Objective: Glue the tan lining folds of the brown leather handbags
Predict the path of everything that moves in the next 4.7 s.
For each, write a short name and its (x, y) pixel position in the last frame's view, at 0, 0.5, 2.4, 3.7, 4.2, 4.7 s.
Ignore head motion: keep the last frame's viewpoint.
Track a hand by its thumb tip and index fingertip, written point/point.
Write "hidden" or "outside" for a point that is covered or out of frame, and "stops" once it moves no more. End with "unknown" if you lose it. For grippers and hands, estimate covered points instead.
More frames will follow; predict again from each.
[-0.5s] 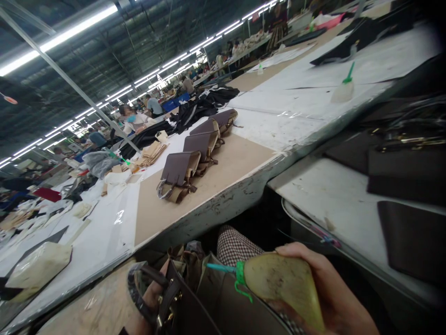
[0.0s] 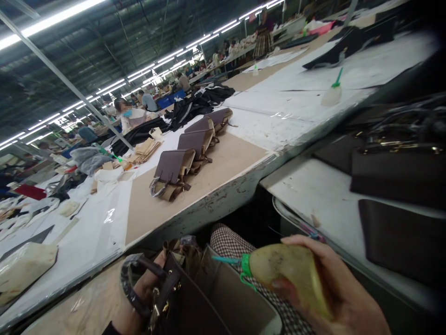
brown leather handbag with tan lining: (199, 298) (213, 298) (220, 318) (226, 304) (224, 305) (222, 299)
amber glue bottle with green nozzle: (287, 274) (297, 252) (305, 281) (285, 261) (291, 261) (297, 262)
left hand: (176, 256)/(183, 251) (206, 252)/(211, 247) (214, 256)/(215, 254) (209, 305)/(225, 303) (205, 307)/(217, 303) (206, 299)/(211, 297)
right hand: (282, 275)/(289, 245) (289, 252)/(294, 234) (295, 288)/(292, 262) (280, 262)/(283, 248) unknown

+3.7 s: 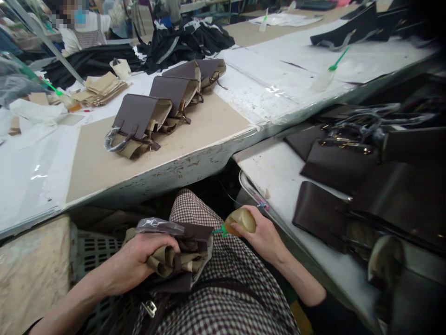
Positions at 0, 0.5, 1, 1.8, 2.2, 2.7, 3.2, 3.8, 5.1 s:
brown leather handbag with tan lining: (178, 258) (176, 257) (175, 253) (179, 262) (180, 263) (179, 261) (182, 264) (184, 265) (182, 261)
amber glue bottle with green nozzle: (238, 222) (243, 223) (247, 223) (245, 235) (258, 236) (248, 236) (247, 239) (249, 245) (250, 277)
left hand: (160, 259)/(177, 257) (157, 260)/(169, 257) (158, 254)/(164, 252) (158, 270)/(170, 268) (161, 272)/(169, 269) (165, 269)/(170, 264) (164, 273)/(176, 272) (165, 276)/(179, 279) (167, 269)/(178, 265)

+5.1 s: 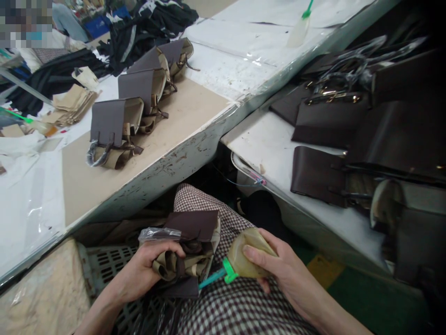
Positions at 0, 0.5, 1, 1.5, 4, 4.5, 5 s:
brown leather handbag with tan lining: (185, 255) (186, 255) (187, 254) (187, 253) hidden (137, 319) (143, 314)
amber glue bottle with green nozzle: (249, 255) (256, 247) (255, 238) (258, 232) hidden hidden (250, 150)
right hand: (244, 245)/(243, 247) (248, 242)/(250, 238) (248, 233)/(251, 229) (250, 229)/(256, 221) unknown

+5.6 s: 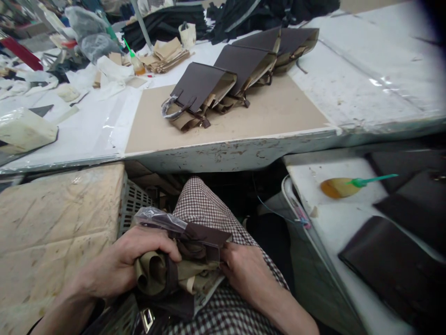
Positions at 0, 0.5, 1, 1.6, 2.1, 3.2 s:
left hand: (162, 262)/(176, 265) (172, 264)/(184, 268) (169, 264)/(182, 269) (166, 256)/(181, 257) (173, 259)/(184, 259) (177, 266)/(183, 263)
right hand: (224, 258)/(221, 263) (223, 264)/(216, 265) (221, 269)/(220, 267) (226, 260)/(218, 262) (223, 262)/(216, 264) (224, 263)/(217, 263)

